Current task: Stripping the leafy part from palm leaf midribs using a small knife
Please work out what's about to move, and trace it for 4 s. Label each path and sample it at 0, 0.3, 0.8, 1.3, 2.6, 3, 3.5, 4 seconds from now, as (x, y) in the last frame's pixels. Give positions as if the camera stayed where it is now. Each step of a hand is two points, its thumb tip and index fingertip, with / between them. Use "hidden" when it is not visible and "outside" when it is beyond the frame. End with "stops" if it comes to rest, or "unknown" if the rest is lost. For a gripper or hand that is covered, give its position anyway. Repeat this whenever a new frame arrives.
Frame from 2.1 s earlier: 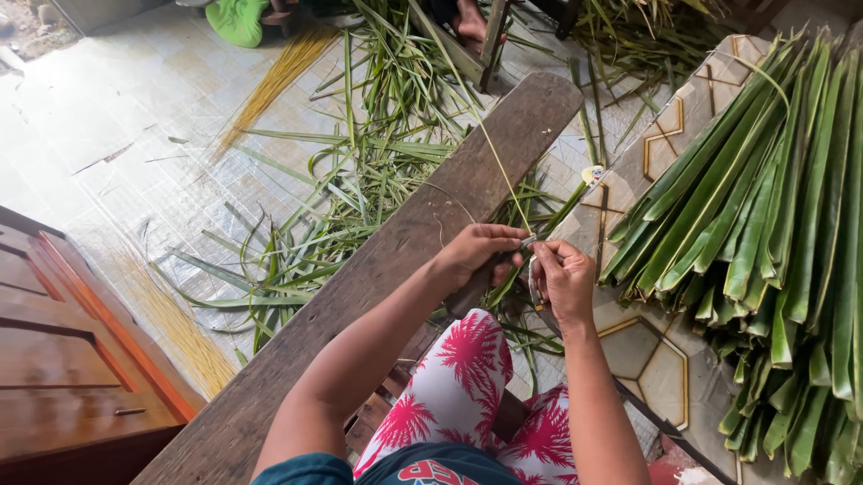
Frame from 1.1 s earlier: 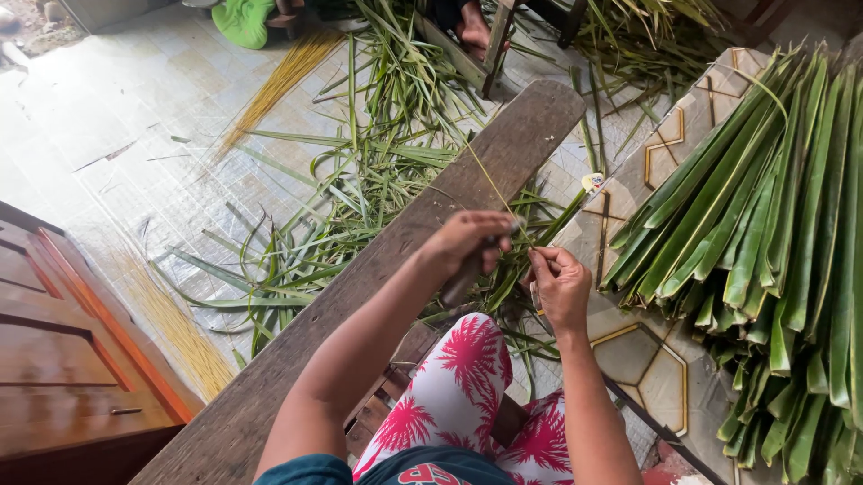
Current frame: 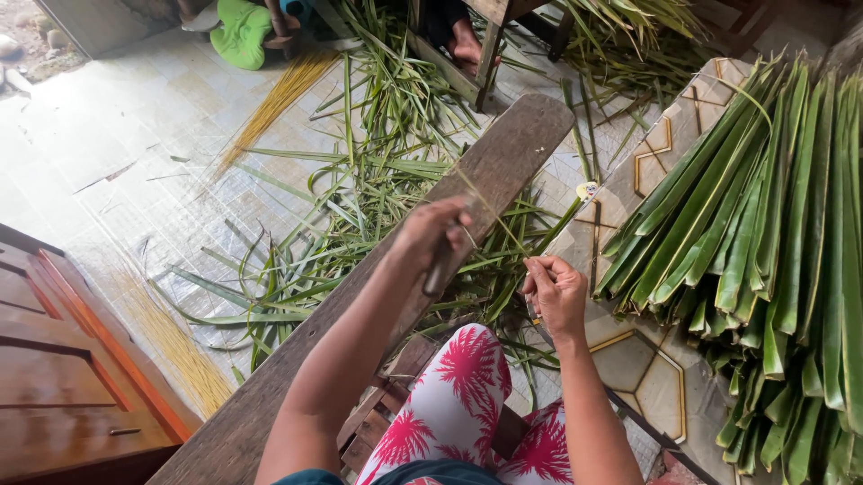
small wooden-handled knife: (448, 248) (487, 281) (449, 249) (486, 285) (455, 256) (486, 286) (451, 252) (485, 282)
thin yellow palm midrib: (483, 199) (487, 192) (466, 194) (474, 196) (472, 198) (464, 203) (460, 198) (486, 186)
left hand: (458, 208)/(465, 201) (513, 254)/(520, 246) (462, 212)/(465, 202) (513, 248)/(518, 240) (472, 216)/(480, 213) (513, 254)/(519, 251) (468, 219)/(475, 216) (509, 246)/(514, 238)
right hand: (527, 261)/(522, 265) (531, 258)/(526, 260) (522, 261)/(520, 265) (531, 260)/(528, 258) (536, 259)/(533, 257) (527, 261)/(526, 256) (527, 260)/(525, 256) (547, 259)/(542, 261)

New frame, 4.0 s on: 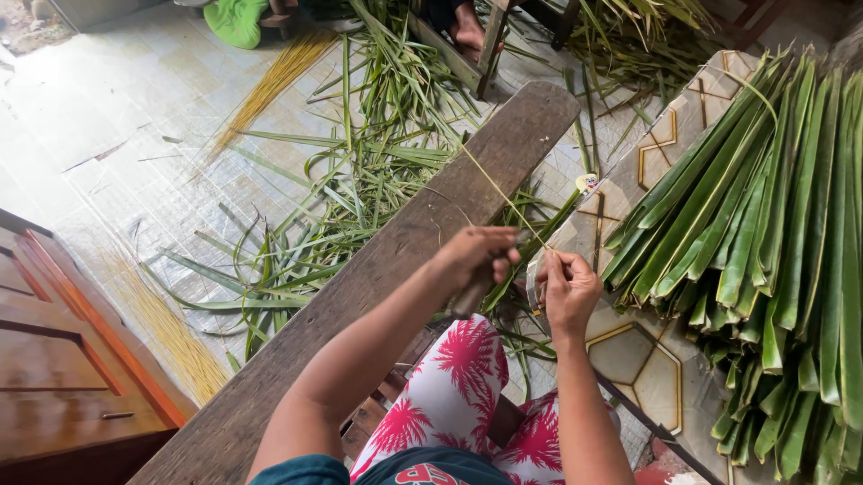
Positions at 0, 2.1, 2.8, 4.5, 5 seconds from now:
small wooden-handled knife: (485, 275) (480, 263) (485, 267) (450, 218) (449, 225)
thin yellow palm midrib: (488, 178) (484, 181) (468, 157) (505, 181) (527, 213)
left hand: (510, 239)/(515, 231) (507, 234)/(509, 232) (513, 236)/(513, 238) (455, 186)/(456, 185) (444, 168)/(473, 189)
right hand: (549, 253)/(543, 255) (361, 447)/(343, 434) (545, 289)/(562, 275) unknown

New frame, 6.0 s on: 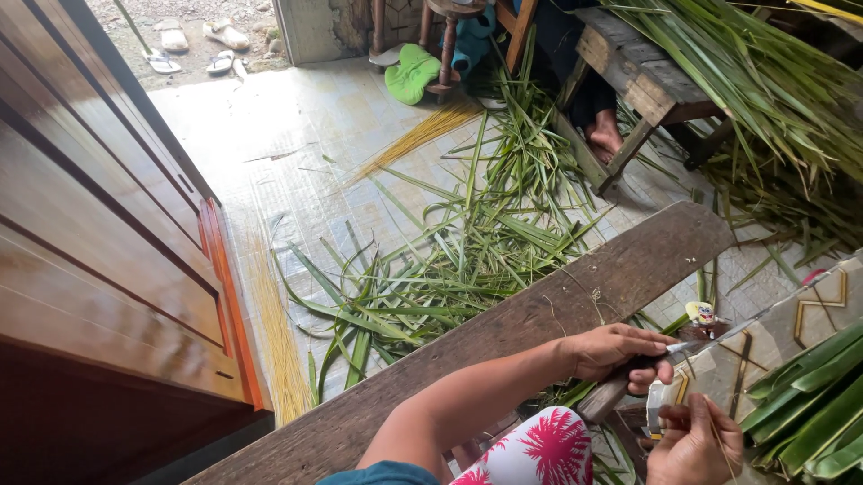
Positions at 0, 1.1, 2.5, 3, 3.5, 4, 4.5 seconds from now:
small wooden-handled knife: (631, 373) (605, 361) (554, 308) (585, 305) (591, 318) (582, 308) (597, 325)
thin yellow palm midrib: (712, 420) (689, 479) (684, 457) (668, 437) (674, 423) (688, 432) (688, 439)
left hand: (665, 352)/(686, 353) (641, 344)/(651, 344) (589, 278)/(594, 286) (612, 275)/(619, 277) (632, 298)/(638, 295) (621, 282)/(628, 275) (642, 309)/(653, 304)
right hand: (694, 395)/(702, 403) (667, 394)/(649, 390) (684, 360)/(670, 352) (663, 330)/(653, 325) (657, 341)/(646, 335) (675, 344)/(661, 337) (668, 345)/(657, 337)

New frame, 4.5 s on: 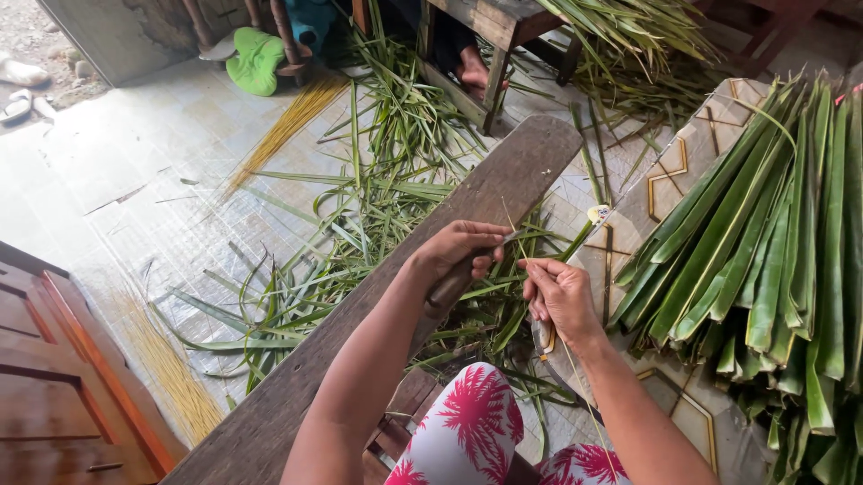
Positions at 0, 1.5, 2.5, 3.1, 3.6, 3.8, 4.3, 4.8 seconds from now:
small wooden-handled knife: (465, 269) (454, 250) (470, 271) (439, 246) (445, 242) (448, 246) (449, 248) (427, 226)
thin yellow palm midrib: (566, 350) (571, 352) (581, 363) (582, 363) (577, 363) (580, 363) (587, 361) (588, 363)
left hand: (500, 238)/(510, 229) (477, 213)/(484, 205) (504, 239)/(514, 231) (465, 209)/(472, 200) (462, 205)/(468, 197) (470, 210)/(477, 200) (477, 214)/(487, 203) (436, 193)/(440, 181)

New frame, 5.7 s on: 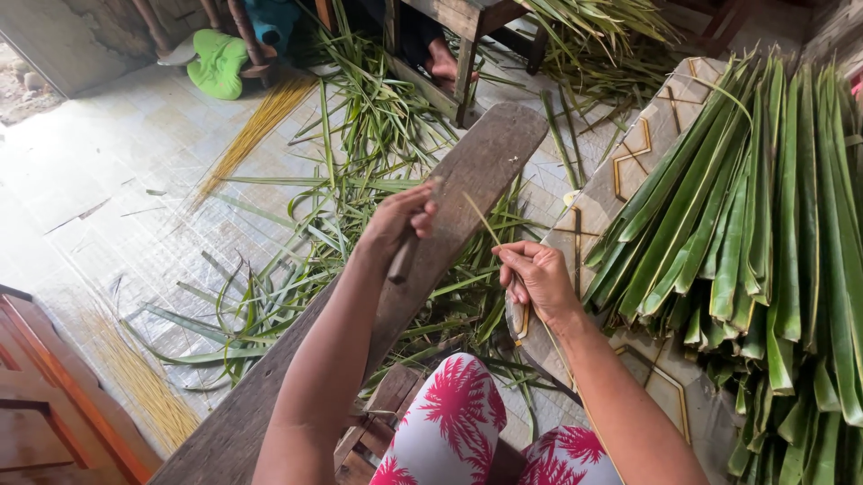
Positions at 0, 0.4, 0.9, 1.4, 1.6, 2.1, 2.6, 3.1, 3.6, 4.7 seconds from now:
small wooden-handled knife: (411, 234) (441, 256) (431, 255) (413, 232) (437, 246) (441, 247) (478, 222) (463, 211) (66, 253) (94, 436)
thin yellow palm midrib: (560, 350) (557, 346) (558, 348) (556, 347) (553, 347) (555, 343) (552, 306) (562, 310) hidden hidden
left hand: (431, 195)/(436, 186) (469, 221)/(478, 213) (460, 214)/(469, 205) (424, 196)/(426, 184) (452, 219)/(456, 201) (461, 227)/(472, 197) (496, 234)/(501, 210) (467, 208)/(471, 202) (76, 262)/(80, 259) (84, 444)/(75, 451)

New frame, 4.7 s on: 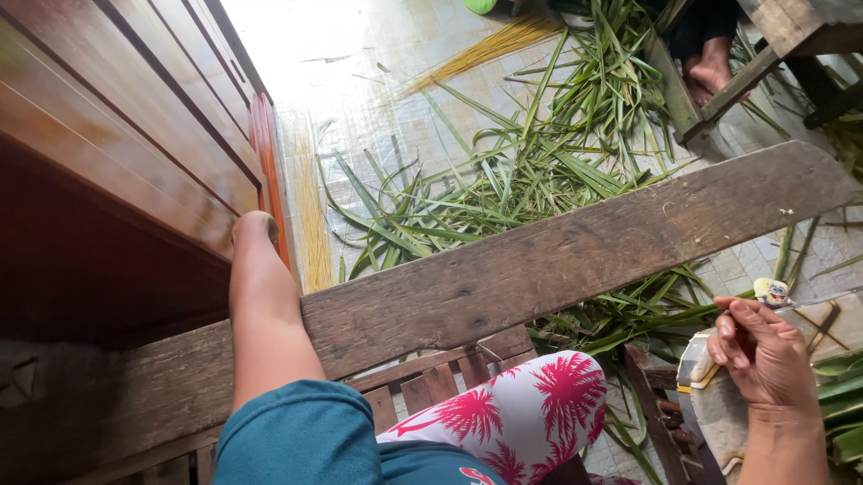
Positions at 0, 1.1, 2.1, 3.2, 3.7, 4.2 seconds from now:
small wooden-handled knife: (274, 232) (661, 290) (646, 267) (652, 266) (648, 266) (645, 262)
left hand: (268, 234)/(258, 234) (689, 276)/(704, 282) (685, 248)/(695, 259) (687, 248)/(690, 258) (686, 247)/(696, 257) (690, 244)/(700, 254)
right hand: (735, 307)/(717, 302) (787, 307)/(770, 307) outside outside unknown

